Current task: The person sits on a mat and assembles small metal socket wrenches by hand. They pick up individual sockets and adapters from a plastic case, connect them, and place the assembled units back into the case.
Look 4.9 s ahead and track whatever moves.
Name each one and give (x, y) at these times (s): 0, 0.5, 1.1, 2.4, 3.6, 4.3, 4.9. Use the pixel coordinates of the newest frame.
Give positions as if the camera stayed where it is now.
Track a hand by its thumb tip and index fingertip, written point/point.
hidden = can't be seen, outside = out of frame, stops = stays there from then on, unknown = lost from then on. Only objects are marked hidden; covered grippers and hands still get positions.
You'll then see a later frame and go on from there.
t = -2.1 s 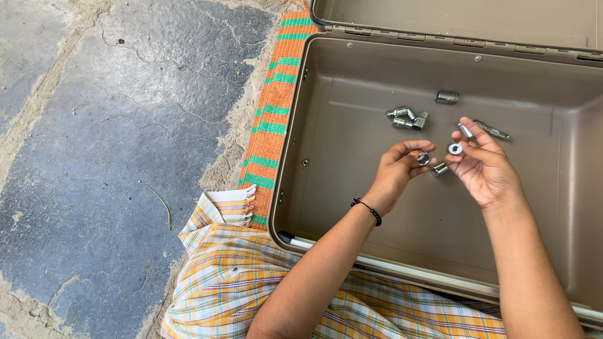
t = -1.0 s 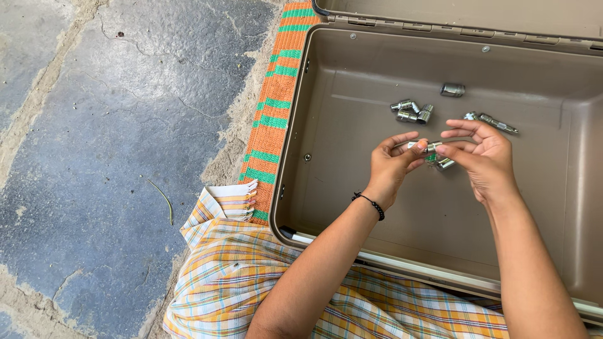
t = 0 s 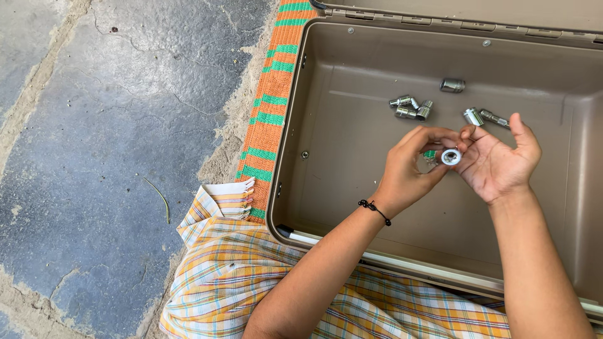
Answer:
chrome socket: (450, 157) (457, 154) (438, 138) (425, 146) (425, 149) (412, 133) (428, 134)
small chrome socket adapter: hidden hidden (431, 138) (405, 145) hidden hidden hidden
left hand: (450, 163)/(454, 134) (444, 165)/(464, 141) (431, 149)/(435, 127) (419, 129)/(419, 141) (418, 132)/(423, 147) (414, 138)/(396, 124) (413, 133)/(414, 128)
right hand: (522, 115)/(470, 135) (528, 113)/(472, 135) (536, 115)/(476, 133) (526, 122)/(471, 138) (544, 119)/(475, 134) (554, 121)/(459, 143) (563, 123)/(473, 136)

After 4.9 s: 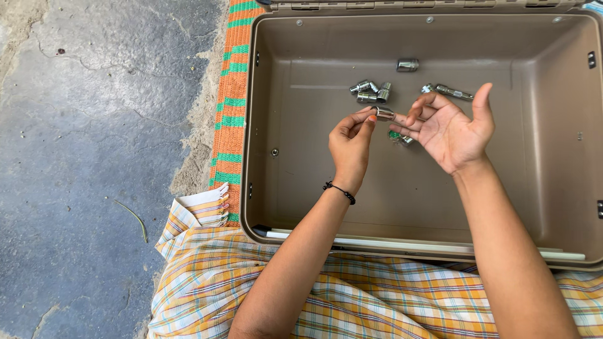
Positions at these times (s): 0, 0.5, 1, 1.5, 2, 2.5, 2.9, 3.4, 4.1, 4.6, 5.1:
chrome socket: (384, 114) (397, 129) (404, 145) (432, 175) (435, 178) (462, 166) (522, 168) outside outside hidden hidden
left hand: (372, 116)/(372, 111) (395, 132)/(387, 131) (405, 140)/(396, 139) (423, 169)/(419, 167) (425, 171)/(432, 166) (432, 191)/(454, 161) (480, 210)/(494, 163) outside outside outside (493, 166)/(486, 154)
right hand: (497, 87)/(424, 110) (407, 140)/(406, 121) (406, 155)/(404, 141) (435, 186)/(430, 170) (446, 188)/(444, 173) (472, 177)/(471, 162) (535, 180)/(532, 166) outside outside outside (587, 157)/(561, 167)

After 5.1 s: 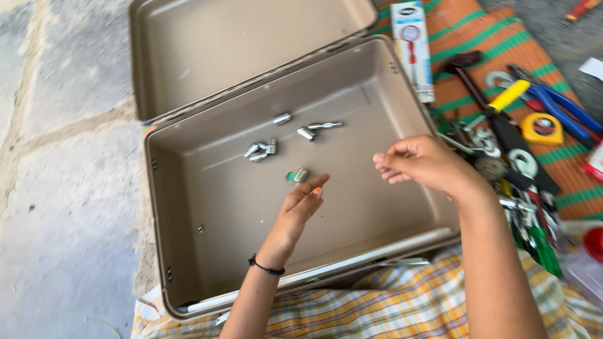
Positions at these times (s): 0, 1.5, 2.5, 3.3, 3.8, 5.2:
chrome socket: (301, 175) (301, 175) (298, 175) (284, 171) (292, 187) (549, 209)
left hand: (315, 189)/(327, 176) (255, 179)/(289, 181) (249, 179)/(285, 180) (231, 186)/(272, 173) (232, 216)/(282, 189) (479, 225)/(519, 204)
right hand: (381, 159)/(380, 169) (296, 134)/(299, 156) (299, 129)/(298, 154) (307, 131)/(291, 149) (344, 162)/(306, 165) outside

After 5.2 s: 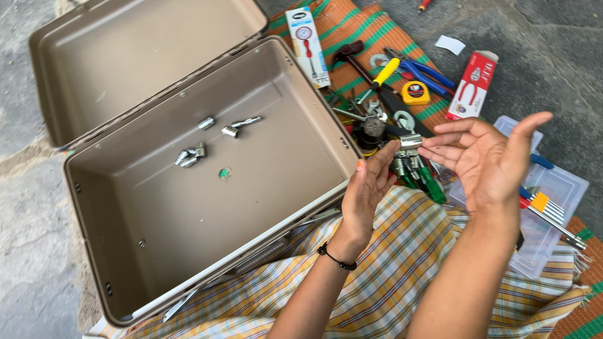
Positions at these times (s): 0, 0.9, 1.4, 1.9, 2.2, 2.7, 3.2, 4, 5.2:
chrome socket: (410, 141) (428, 148) hidden hidden hidden hidden hidden hidden hidden
left hand: (358, 160)/(393, 143) (381, 137)/(420, 131) (244, 169)/(293, 142) (129, 239)/(185, 195) (88, 272)/(147, 222) (47, 301)/(107, 253) (90, 259)/(125, 238) (106, 249)/(134, 233) (106, 246)/(139, 229)
right hand: (559, 117)/(445, 129) (534, 116)/(448, 122) (491, 112)/(411, 119) (386, 125)/(345, 141) (322, 140)/(303, 152) (215, 194)/(221, 211) (128, 203)/(151, 228) (128, 218)/(144, 232) (138, 208)/(147, 222)

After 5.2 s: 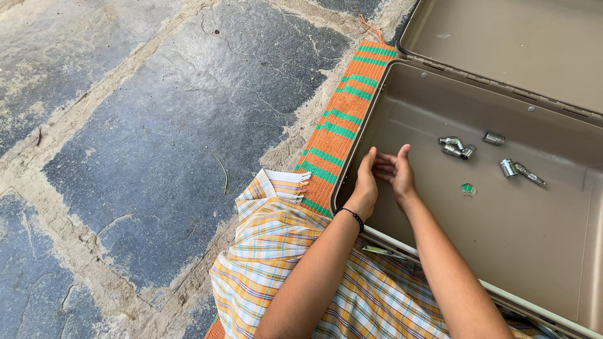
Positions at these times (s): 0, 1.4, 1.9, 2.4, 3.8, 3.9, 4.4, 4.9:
small metal nut: hidden (415, 160) (458, 200) (491, 259) outside outside outside outside
left hand: (372, 151)/(381, 157) (370, 149)/(405, 154) (403, 172)/(448, 190) (434, 204)/(491, 250) outside outside outside outside
right hand: (409, 147)/(377, 154) (491, 172)/(430, 160) (555, 227)/(477, 204) (598, 305)/(514, 267) outside outside outside outside

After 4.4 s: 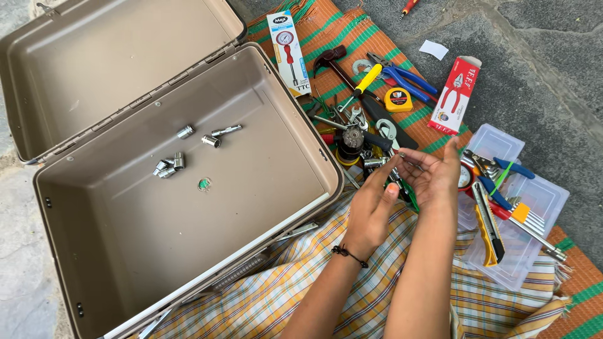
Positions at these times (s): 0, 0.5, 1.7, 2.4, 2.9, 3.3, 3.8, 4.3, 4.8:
left hand: (395, 185)/(394, 157) (412, 181)/(393, 154) unknown
right hand: (461, 140)/(404, 153) (447, 134)/(396, 147) (457, 143)/(419, 139) (437, 129)/(399, 127) (421, 125)/(383, 126) (412, 121)/(366, 130) (382, 124)/(342, 138) (373, 127)/(328, 139) (339, 140)/(316, 146)

